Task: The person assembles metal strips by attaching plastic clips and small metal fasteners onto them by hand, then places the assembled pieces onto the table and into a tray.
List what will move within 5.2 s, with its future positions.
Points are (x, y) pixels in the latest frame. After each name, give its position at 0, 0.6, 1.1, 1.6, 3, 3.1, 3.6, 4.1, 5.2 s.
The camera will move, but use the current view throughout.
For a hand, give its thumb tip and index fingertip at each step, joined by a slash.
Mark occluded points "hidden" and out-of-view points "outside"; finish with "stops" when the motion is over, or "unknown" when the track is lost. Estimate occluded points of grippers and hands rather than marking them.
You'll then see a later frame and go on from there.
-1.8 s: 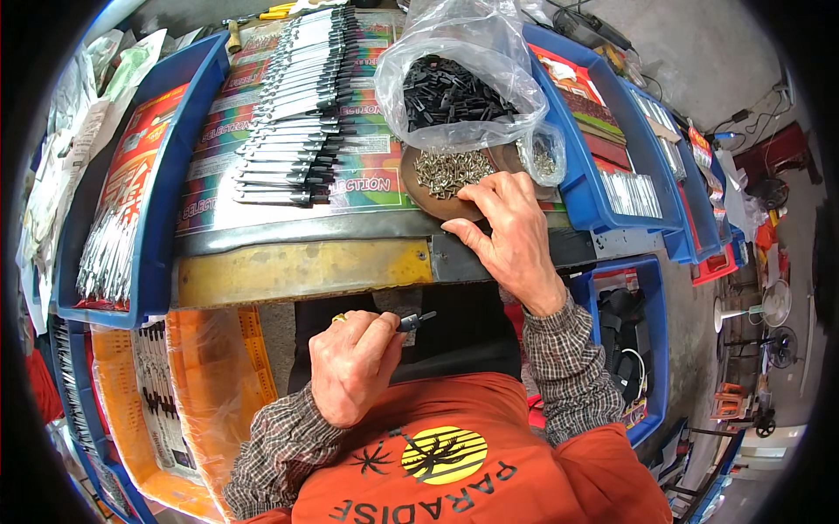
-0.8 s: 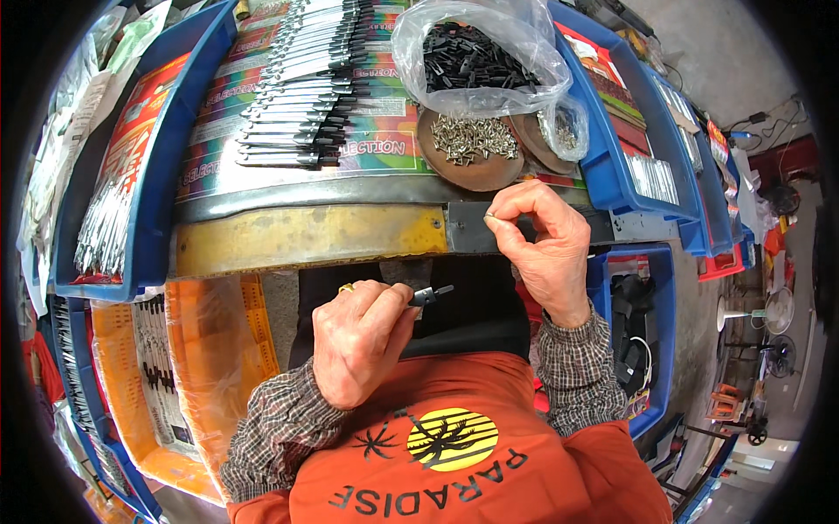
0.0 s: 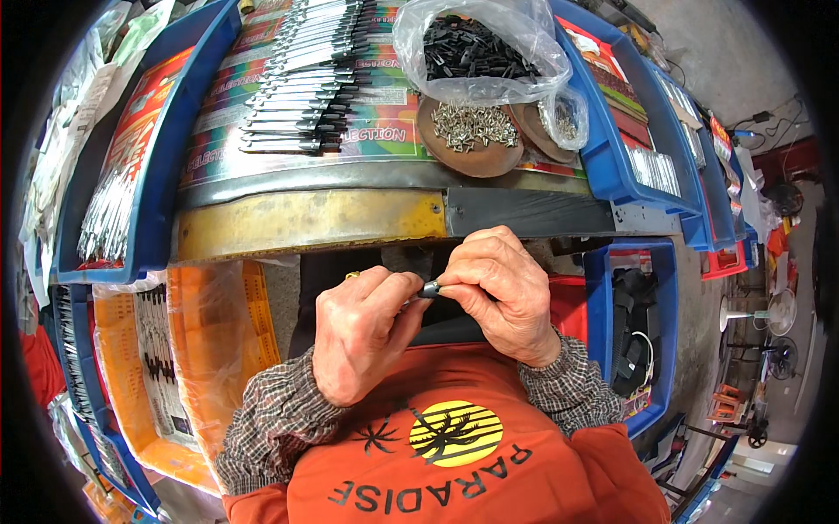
metal strip pair with black clip: (425, 291) (423, 296) (423, 281) (426, 282) (334, 66) (333, 66) hidden hidden hidden
left hand: (414, 307)/(413, 290) (412, 309)/(416, 293) (411, 297)/(414, 281) (417, 294)/(419, 279) (320, 73)/(328, 63) (322, 73)/(328, 63) (292, 105)/(301, 96) (118, 154)/(119, 152) (105, 148)/(101, 151)
right hand: (438, 292)/(448, 277) (444, 308)/(440, 288) (442, 294)/(436, 265) (431, 278)/(425, 271) (462, 247)/(458, 228) (462, 247)/(459, 228) (475, 238)/(471, 226) (476, 233)/(471, 224) (587, 200)/(590, 192)

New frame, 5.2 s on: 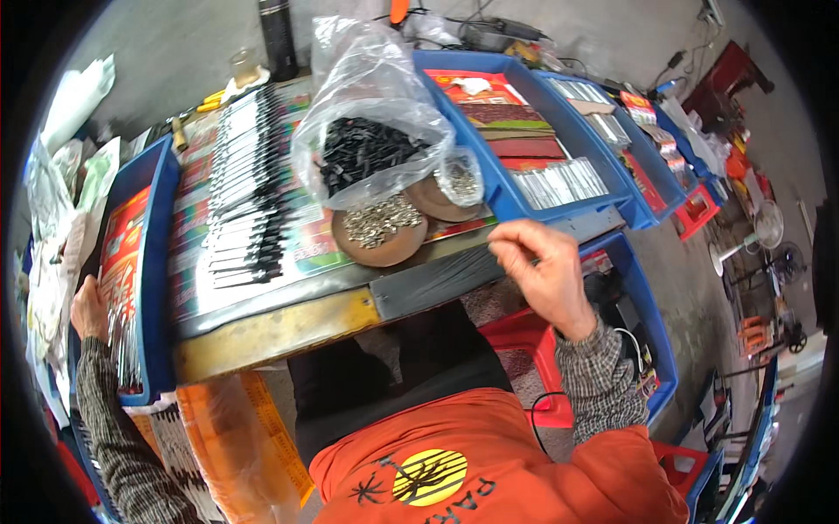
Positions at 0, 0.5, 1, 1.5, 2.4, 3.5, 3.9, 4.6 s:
tapered silver metal strip: hidden hidden (168, 283) (205, 303) (276, 321) (371, 356) (384, 373) (383, 362)
straight silver metal strip: hidden hidden hidden hidden (566, 159) (406, 358) (405, 362) (396, 369)
left hand: (92, 286)/(89, 288) (98, 281)/(99, 269) (161, 299)/(161, 292) (196, 317)/(197, 310) (269, 340)/(275, 328) (372, 358)/(374, 348) (387, 360)/(386, 352) (391, 359)/(387, 359)
right hand: (496, 245)/(497, 236) (587, 158)/(584, 157) (589, 156)/(586, 158) (590, 150)/(586, 149) (564, 179)/(575, 179) (399, 364)/(386, 343) (395, 371)/(392, 354) (388, 377)/(375, 333)

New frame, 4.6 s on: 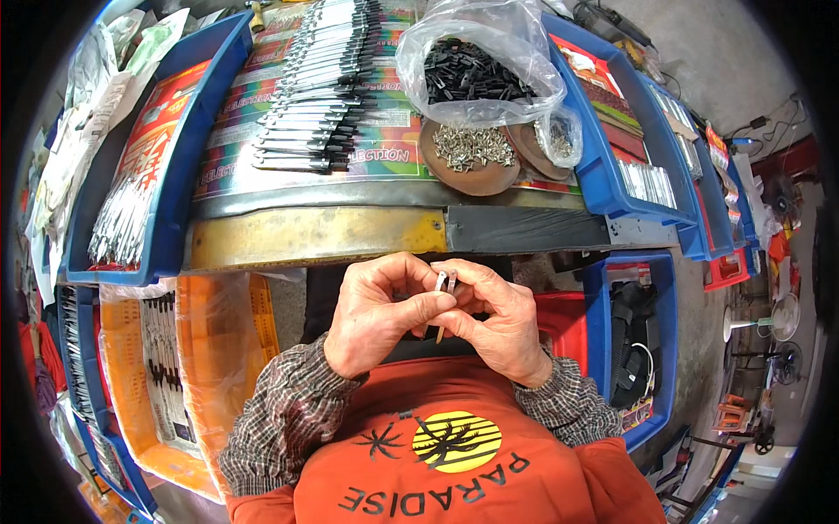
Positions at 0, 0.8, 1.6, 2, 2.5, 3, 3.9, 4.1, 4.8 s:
tapered silver metal strip: (435, 296) (438, 297) (437, 295) (434, 299) (443, 279) (412, 269) (391, 265) (395, 269) (414, 292)
straight silver metal strip: (446, 308) (445, 306) (442, 305) (438, 307) (447, 279) (415, 272) (394, 268) (398, 272) (417, 296)
left hand: (446, 295)/(439, 294) (441, 295)/(446, 290) (439, 291)/(443, 291) (438, 297)/(441, 296) (447, 293)/(443, 273) (415, 275)/(415, 260) (396, 272)/(397, 258) (399, 278)/(397, 263) (415, 299)/(419, 284)
right hand: (434, 314)/(437, 263) (433, 314)/(433, 260) (432, 311)/(430, 259) (435, 308)/(429, 259) (451, 277)/(448, 268) (497, 146)/(494, 142) (472, 110)/(463, 98) (476, 109)/(471, 102) (472, 267)/(464, 244)

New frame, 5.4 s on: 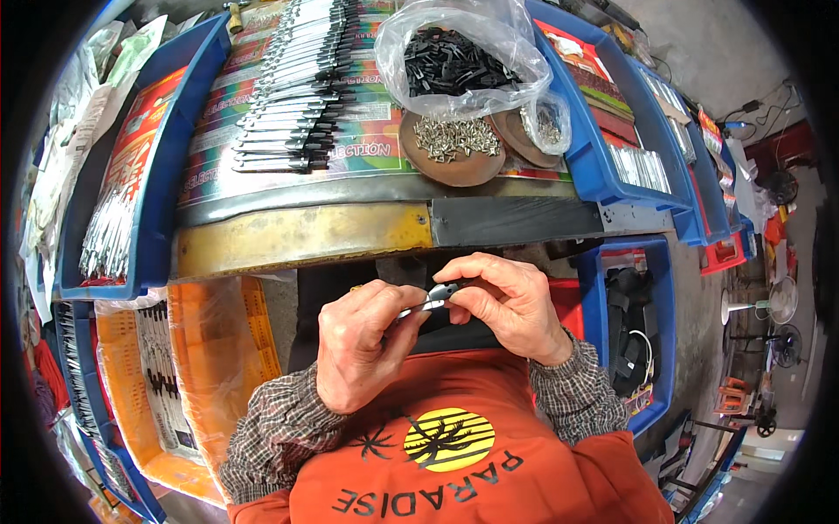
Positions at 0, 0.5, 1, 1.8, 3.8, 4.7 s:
tapered silver metal strip: (414, 309) (427, 316) (430, 328) (432, 346) (409, 302) (397, 296)
straight silver metal strip: (417, 312) (429, 319) (431, 330) (433, 348) (410, 305) (399, 299)
black plastic clip: (444, 291) (438, 310) (442, 320) (446, 340) (424, 298) (413, 291)
left hand: (410, 315)/(418, 299) (415, 325)/(420, 311) (418, 336)/(423, 323) (424, 352)/(422, 339) (400, 311)/(401, 300) (389, 304)/(387, 292)
right hand: (453, 293)/(440, 277) (443, 306)/(430, 299) (438, 332)/(436, 311) (439, 351)/(436, 330) (488, 201)/(490, 181) (449, 198)/(464, 163)

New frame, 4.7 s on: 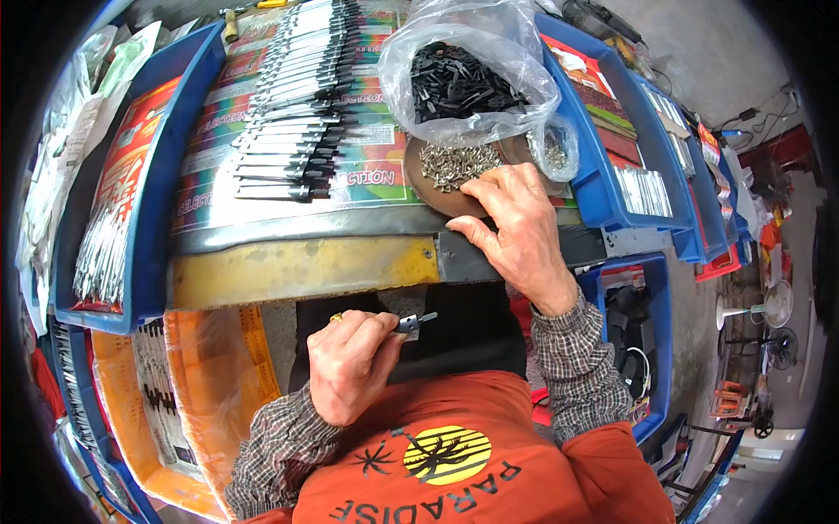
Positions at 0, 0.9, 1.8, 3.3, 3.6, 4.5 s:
tapered silver metal strip: (402, 326) (417, 340) (422, 340) (407, 314) (411, 318) (420, 336)
straight silver metal strip: (404, 329) (419, 342) (422, 341) (407, 317) (411, 321) (420, 339)
black plastic clip: (418, 321) (423, 339) (426, 339) (421, 310) (425, 314) (426, 335)
left hand: (393, 333)/(392, 323) (407, 350)/(410, 337) (405, 353)/(411, 337) (396, 328)/(398, 313) (399, 329)/(401, 316) (411, 353)/(411, 337)
right hand: (455, 226)/(470, 190) (433, 334)/(436, 325) (436, 338)/(436, 325) (447, 224)/(450, 193) (452, 214)/(458, 195) (436, 336)/(442, 323)

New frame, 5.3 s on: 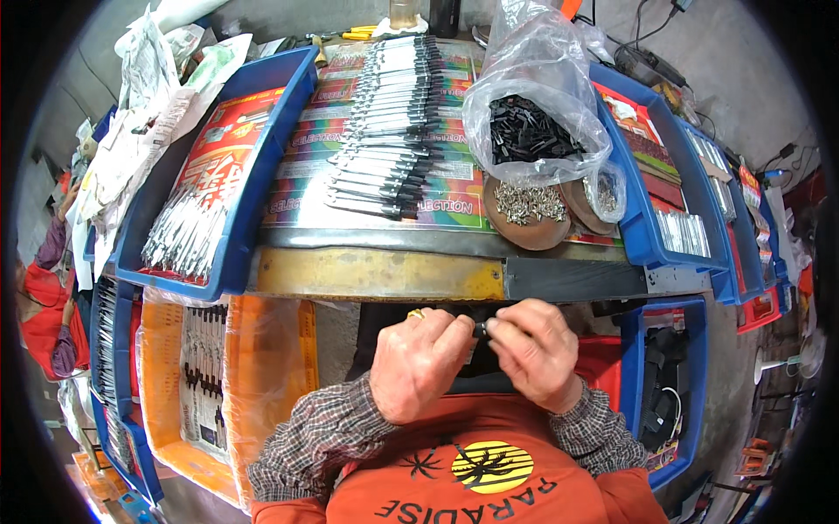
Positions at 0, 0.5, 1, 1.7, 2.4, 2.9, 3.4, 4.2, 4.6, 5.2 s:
tapered silver metal strip: (476, 331) (387, 170) (402, 150) hidden hidden hidden hidden hidden hidden hidden
straight silver metal strip: (476, 334) (387, 172) (402, 151) hidden hidden hidden hidden hidden hidden hidden
black plastic clip: (482, 330) (407, 170) (416, 153) hidden hidden hidden hidden hidden hidden hidden
tapered silver metal strip: hidden hidden hidden hidden hidden hidden hidden hidden (231, 204) (352, 252)
left hand: (460, 341)/(466, 325) (376, 179)/(380, 169) (395, 153)/(401, 143) (395, 156)/(402, 148) (205, 201)/(207, 194) (211, 218)/(211, 210) (176, 222)/(180, 207) (166, 195)/(167, 182) (222, 215)/(226, 199) (343, 268)/(349, 255)
right hand: (497, 338)/(496, 320) (518, 281)/(521, 268) (517, 285)/(518, 273) (516, 283)/(516, 272) (524, 275)/(524, 268) (533, 281)/(531, 275) (624, 266)/(628, 257) (694, 224)/(691, 210) (693, 224)/(694, 215) (677, 246)/(682, 246)

